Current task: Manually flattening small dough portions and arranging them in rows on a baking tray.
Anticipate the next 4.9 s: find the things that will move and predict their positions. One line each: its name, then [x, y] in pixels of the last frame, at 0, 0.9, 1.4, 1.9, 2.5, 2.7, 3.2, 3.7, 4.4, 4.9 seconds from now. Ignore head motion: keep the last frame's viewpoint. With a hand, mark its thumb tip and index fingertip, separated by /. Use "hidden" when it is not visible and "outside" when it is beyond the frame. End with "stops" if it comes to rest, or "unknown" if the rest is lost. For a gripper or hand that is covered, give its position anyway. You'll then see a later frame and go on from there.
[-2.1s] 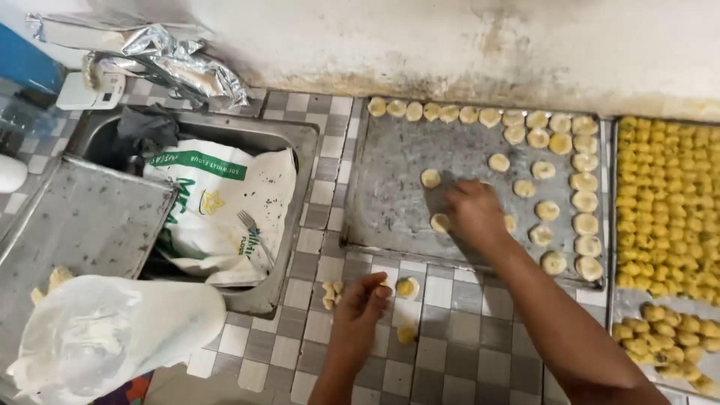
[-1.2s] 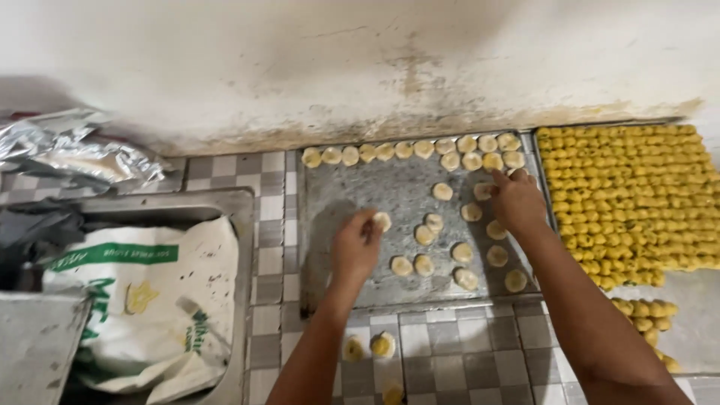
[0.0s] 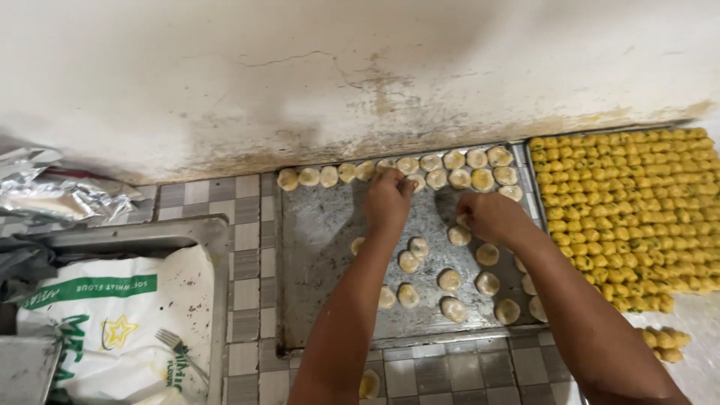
flattened dough disc: [358, 245] [358, 245] hidden hidden [363, 245] [364, 245] [365, 231] [370, 188] stops
flattened dough disc: [386, 297] [386, 297] [386, 297] [386, 297] [386, 297] [386, 297] [386, 297] [386, 297] [388, 306] [343, 192]
flattened dough disc: [415, 182] [390, 186] stops
flattened dough disc: [462, 217] [427, 196] [406, 183] stops
left hand: [416, 184]/[404, 179] [366, 192]/[361, 184] [397, 201]/[382, 181] [396, 206]/[390, 181] [363, 252]/[354, 239] [366, 250]/[355, 237] [368, 232]/[361, 224] [369, 187]/[362, 183] [397, 318]/[390, 306] [349, 191]/[344, 188]
right hand: [464, 222]/[460, 215] [392, 186]/[392, 164] [402, 212]/[415, 172] [416, 206]/[430, 171] [444, 203]/[461, 169] [452, 199]/[473, 162] [446, 203]/[463, 168] [382, 221]/[390, 181] [419, 228]/[413, 216] [420, 257]/[421, 244]

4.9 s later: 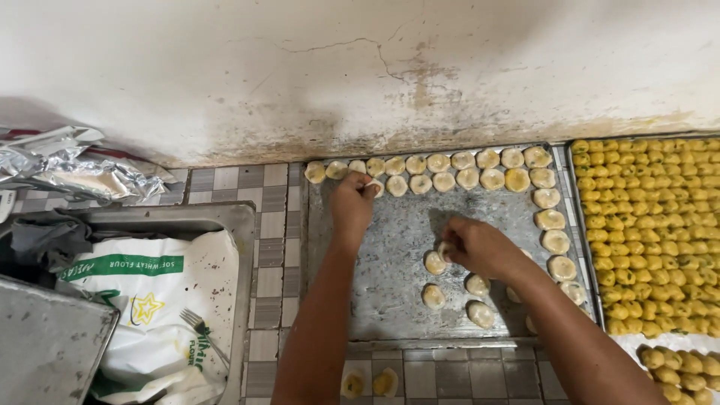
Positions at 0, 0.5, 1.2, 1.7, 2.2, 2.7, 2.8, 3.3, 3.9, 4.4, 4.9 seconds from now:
flattened dough disc: [447, 250] [440, 236] [368, 190] [362, 191] [356, 192] stops
flattened dough disc: [434, 262] [434, 262] [434, 262] [434, 262] [433, 265] [410, 248] [399, 237] [337, 193] stops
flattened dough disc: [489, 238] [489, 238] [489, 238] [489, 238] [489, 238] [489, 238] [489, 238] [489, 239] [489, 240] [405, 237] [316, 190]
left hand: [376, 186]/[371, 183] [390, 211]/[374, 185] [346, 211]/[330, 189] [359, 211]/[349, 184] [366, 209]/[354, 183] [416, 263]/[409, 233] [402, 248]/[397, 229] [333, 191]/[318, 179] [370, 212]/[354, 181] [407, 249]/[403, 231] [316, 194]/[306, 193]
right hand: [446, 258]/[447, 245] [442, 244]/[441, 235] [367, 187]/[365, 165] [364, 215]/[356, 180] [434, 268]/[429, 239] [414, 265]/[416, 248] [405, 254]/[401, 232] [451, 238]/[449, 211] [497, 248]/[499, 235] [427, 255]/[425, 223] [435, 256]/[432, 229]

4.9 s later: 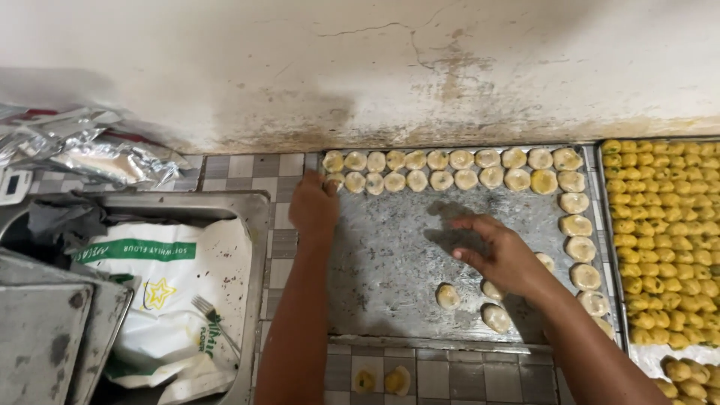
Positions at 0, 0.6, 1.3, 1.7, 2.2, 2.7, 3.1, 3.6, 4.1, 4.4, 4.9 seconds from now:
flattened dough disc: [447, 296] [447, 296] [447, 296] [447, 296] [447, 296] [447, 296] [447, 296] [449, 299] [451, 302] [514, 225] [551, 208]
flattened dough disc: [543, 263] [543, 263] [543, 263] [543, 263] [543, 263] [543, 263] [543, 263] [543, 263] [541, 262] [537, 276] [546, 278]
left hand: [332, 185]/[322, 184] [356, 201]/[334, 178] [398, 208]/[375, 176] [433, 204]/[411, 168] [455, 211]/[441, 172] [453, 210]/[442, 172] [457, 240]/[443, 207] [462, 303]/[452, 270] [446, 306]/[448, 286] [515, 229]/[506, 215] [548, 208]/[538, 201]
right hand: [455, 255]/[453, 227] [460, 262]/[459, 236] [466, 265]/[466, 238] [472, 270]/[470, 241] [476, 269]/[475, 239] [448, 217]/[460, 178] [466, 211]/[483, 175] [506, 204]/[542, 157] [533, 266]/[538, 236] [529, 283]/[533, 268] [537, 289]/[541, 271]

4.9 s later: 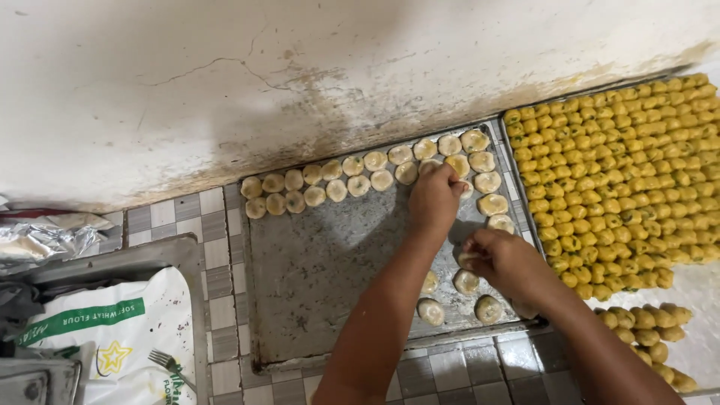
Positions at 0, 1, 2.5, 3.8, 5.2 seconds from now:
flattened dough disc: [469, 259] [464, 211] [467, 205] stops
flattened dough disc: [429, 281] [429, 279] [478, 223] stops
flattened dough disc: [466, 281] [466, 281] [466, 281] [482, 250] [480, 249]
flattened dough disc: [488, 308] [488, 308] [488, 308] [488, 308] [493, 273]
left hand: [466, 187]/[456, 182] [428, 291]/[420, 278] [476, 226]/[466, 223] [475, 254]/[471, 255] [436, 328]/[432, 309]
right hand: [464, 270]/[466, 251] [447, 253]/[460, 208] [477, 266]/[493, 214] [471, 294]/[482, 246] [478, 317]/[490, 265]

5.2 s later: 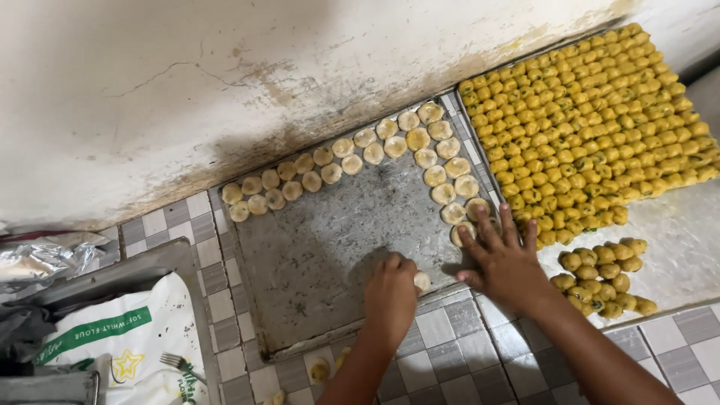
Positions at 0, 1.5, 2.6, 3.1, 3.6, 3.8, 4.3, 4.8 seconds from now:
flattened dough disc: [421, 281] hidden [469, 265] stops
dough piece with yellow filling: hidden [343, 360] [343, 360] [343, 360] [340, 362] [337, 364] [346, 391] outside
left hand: [419, 292]/[413, 275] [443, 276]/[433, 265] [441, 278]/[430, 263] [322, 323]/[300, 306] outside/[298, 391] outside/[307, 398] outside/[319, 376] outside/[362, 404]
right hand: [453, 274]/[456, 224] [444, 272]/[453, 218] [389, 184]/[405, 135] [368, 350]/[359, 319] [353, 371]/[345, 344] [332, 371]/[340, 351] outside/[347, 391] outside

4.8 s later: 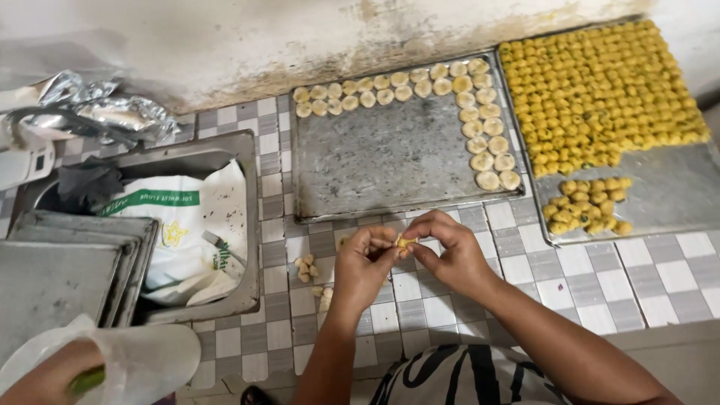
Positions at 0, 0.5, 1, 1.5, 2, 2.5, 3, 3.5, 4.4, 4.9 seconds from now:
dough piece with yellow filling: [403, 242] [443, 252] [498, 242] [530, 232] [520, 243] [508, 245] [506, 252] [475, 259] [466, 250] [466, 250]
left hand: [403, 252]/[395, 233] [436, 263]/[435, 248] [498, 246]/[493, 217] [545, 251]/[529, 229] [520, 244]/[504, 229] [504, 246]/[502, 245] [492, 244]/[497, 248] [467, 244]/[475, 257] [425, 257]/[423, 254] [417, 253]/[422, 256]
right hand: [406, 249]/[404, 236] [444, 254]/[448, 238] [509, 239]/[503, 236] [544, 228]/[538, 223] [541, 243]/[530, 242] [536, 251]/[530, 250] [523, 267]/[514, 243] [485, 265]/[481, 257] [440, 219]/[441, 186] [448, 230]/[441, 196]

